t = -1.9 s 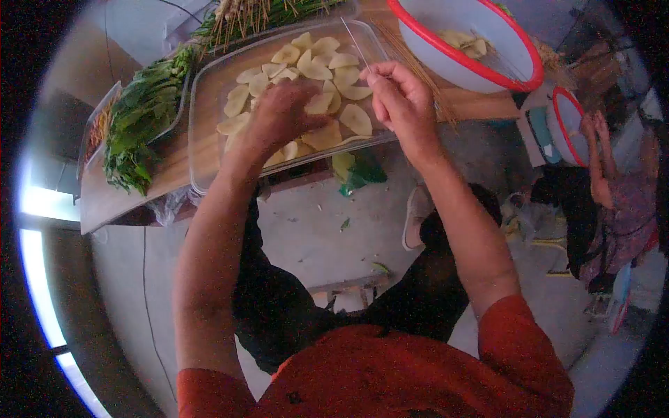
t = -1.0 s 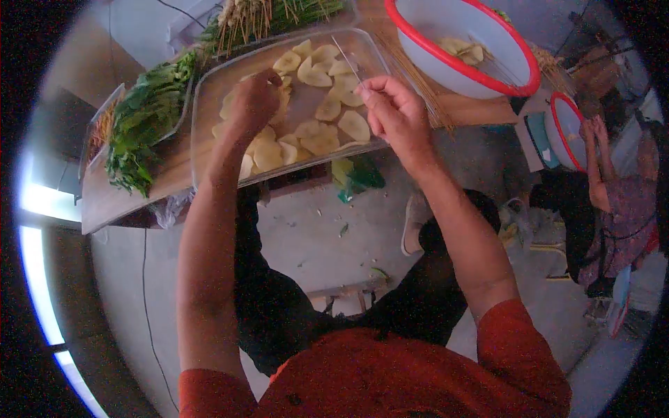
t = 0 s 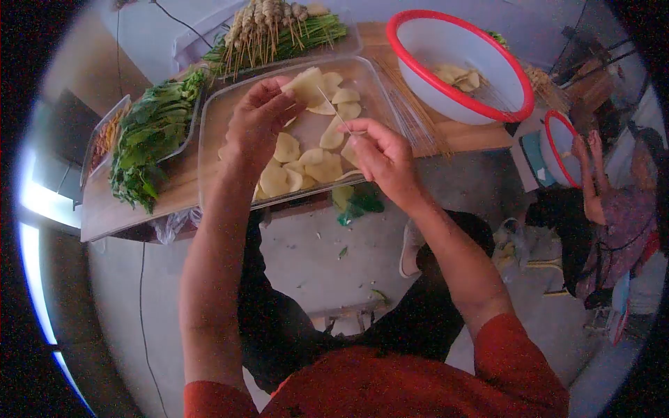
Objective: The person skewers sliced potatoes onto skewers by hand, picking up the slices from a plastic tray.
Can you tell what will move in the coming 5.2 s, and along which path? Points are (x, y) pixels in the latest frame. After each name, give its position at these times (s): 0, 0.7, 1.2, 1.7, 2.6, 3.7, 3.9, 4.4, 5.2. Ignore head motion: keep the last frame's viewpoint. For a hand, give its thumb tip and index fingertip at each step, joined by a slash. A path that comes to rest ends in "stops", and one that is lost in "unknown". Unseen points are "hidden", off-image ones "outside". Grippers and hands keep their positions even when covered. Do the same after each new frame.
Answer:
thin metal skewer: (340, 117) (350, 130) (348, 132) (346, 132) (342, 115) (332, 125) stops
large squarish potato slice: (305, 87) (311, 77) (311, 77) (310, 78) (315, 74) (295, 74) stops
left hand: (287, 91)/(288, 85) (296, 90)/(292, 78) (295, 92)/(293, 83) (292, 93)/(292, 84) (296, 85)/(301, 75) (281, 92)/(288, 90) stops
right hand: (355, 140)/(342, 132) (357, 144)/(345, 139) (355, 141)/(343, 136) (354, 142)/(340, 137) (360, 135)/(346, 128) (349, 148)/(336, 139) (347, 151)/(335, 140) stops

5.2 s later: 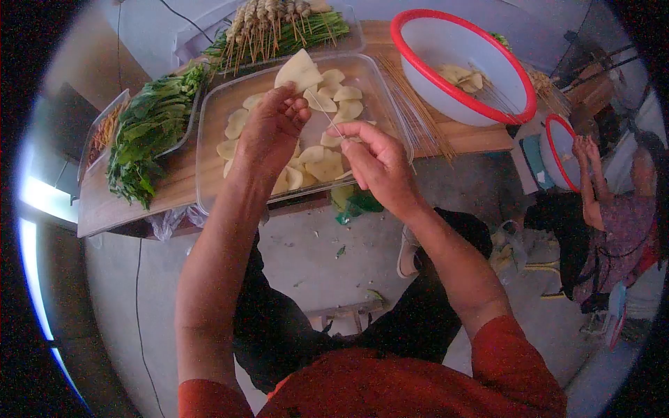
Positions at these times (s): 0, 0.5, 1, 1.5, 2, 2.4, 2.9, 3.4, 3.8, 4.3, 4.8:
thin metal skewer: (333, 124) (334, 125) (341, 132) (332, 123) (332, 125) (334, 126) (333, 127) (344, 132) stops
large squarish potato slice: (299, 72) (300, 74) (303, 73) (293, 74) (298, 74) (300, 76) (303, 78) (309, 79) (316, 83) (334, 95) (327, 100)
left hand: (285, 88)/(293, 89) (287, 88)/(293, 91) (292, 89)/(296, 91) (286, 90)/(290, 92) (284, 90)/(289, 91) (284, 90)/(291, 91) (289, 92)/(295, 93) (299, 94)/(301, 96) (307, 97)/(310, 97) (318, 95)/(323, 100) (309, 94)/(318, 96)
right hand: (346, 145)/(335, 138) (347, 145)/(336, 137) (350, 144)/(335, 140) (350, 142)/(335, 139) (347, 142)/(333, 139) (348, 144)/(334, 140) (348, 145)/(334, 140) (351, 141)/(337, 136) (355, 136)/(339, 132) (353, 128)/(340, 125) (348, 137)/(334, 128)

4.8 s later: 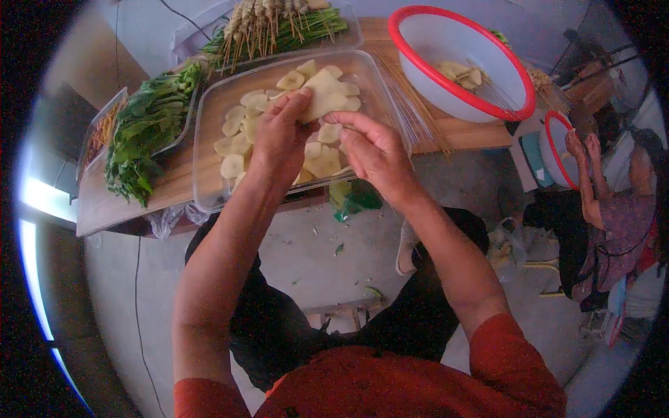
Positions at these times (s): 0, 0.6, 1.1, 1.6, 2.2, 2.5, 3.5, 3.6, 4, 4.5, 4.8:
thin metal skewer: (341, 126) (335, 124) (339, 125) (341, 123) (331, 127) (376, 102) (379, 111) (377, 112) (375, 113) (368, 116) (363, 115)
large squarish potato slice: (323, 95) (315, 92) (321, 91) (328, 93) (313, 108) (365, 76) (369, 87) (366, 87) (363, 89) (357, 92) (351, 92)
left hand: (305, 90)/(314, 92) (297, 90)/(309, 93) (301, 90)/(311, 94) (308, 90)/(324, 90) (321, 98)/(330, 83) (292, 89)/(298, 83) (306, 128)/(304, 125) (299, 115)/(298, 113) (265, 118)/(264, 111) (283, 158)/(281, 155) (282, 162)/(276, 157)
right hand: (343, 132)/(330, 123) (342, 135)/(332, 133) (346, 132)/(332, 134) (345, 127)/(339, 123) (340, 136)/(340, 124) (382, 105)/(365, 107) (385, 115)/(370, 119) (384, 116)/(369, 120) (381, 119)/(366, 123) (374, 120)/(359, 124) (369, 121)/(356, 123)

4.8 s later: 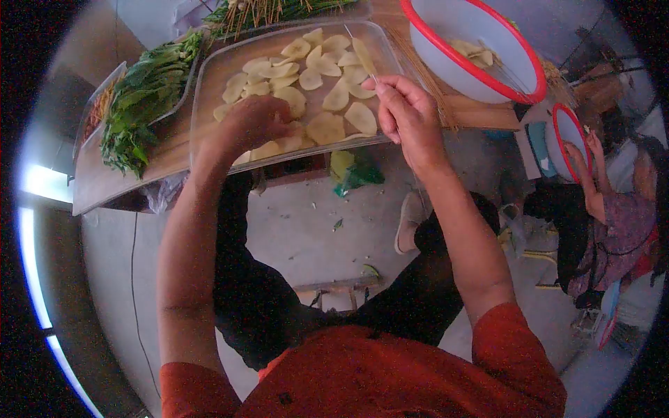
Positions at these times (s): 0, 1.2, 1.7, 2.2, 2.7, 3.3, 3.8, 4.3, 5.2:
thin metal skewer: (375, 80) (375, 81) (374, 81) (349, 102) stops
large squarish potato slice: (364, 56) (364, 57) (362, 57) (334, 80) stops
left hand: (285, 128)/(279, 123) (295, 127)/(286, 122) (303, 131)/(301, 116) (274, 60)/(285, 57) (274, 56)/(283, 49) (275, 53)/(282, 47) (275, 52)/(281, 47) (283, 52)/(285, 50) (286, 54)/(286, 54)
right hand: (381, 86)/(366, 88) (382, 86)/(367, 89) (380, 86)/(365, 91) (361, 107)/(351, 111) (356, 114)/(350, 115) stops

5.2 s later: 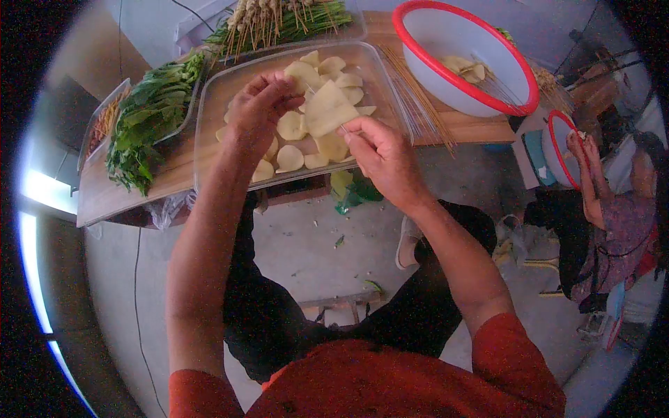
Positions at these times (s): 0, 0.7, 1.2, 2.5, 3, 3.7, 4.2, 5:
thin metal skewer: (343, 129) (345, 129) (347, 128) (343, 127) (338, 124) (342, 121) (330, 115) (330, 117)
large squarish potato slice: (329, 109) (331, 109) (331, 106) (327, 107) (323, 102) (329, 100) (312, 92) (313, 91)
small round potato slice: (301, 76) (301, 77) (305, 81) (300, 88) (307, 81) (315, 78) (296, 73) (295, 73)
left hand: (284, 80)/(284, 80) (283, 80)/(285, 82) (289, 81)/(292, 84) (283, 83)/(296, 80) (304, 91)/(321, 91) (301, 81)/(318, 81) (293, 77)/(316, 76) (295, 81)/(315, 75)
right hand: (350, 136)/(346, 135) (352, 137)/(351, 131) (352, 139)/(348, 136) (354, 134)/(347, 129) (346, 130)/(339, 127) (348, 125)/(342, 127) (344, 128)/(338, 128) (341, 128)/(336, 126)

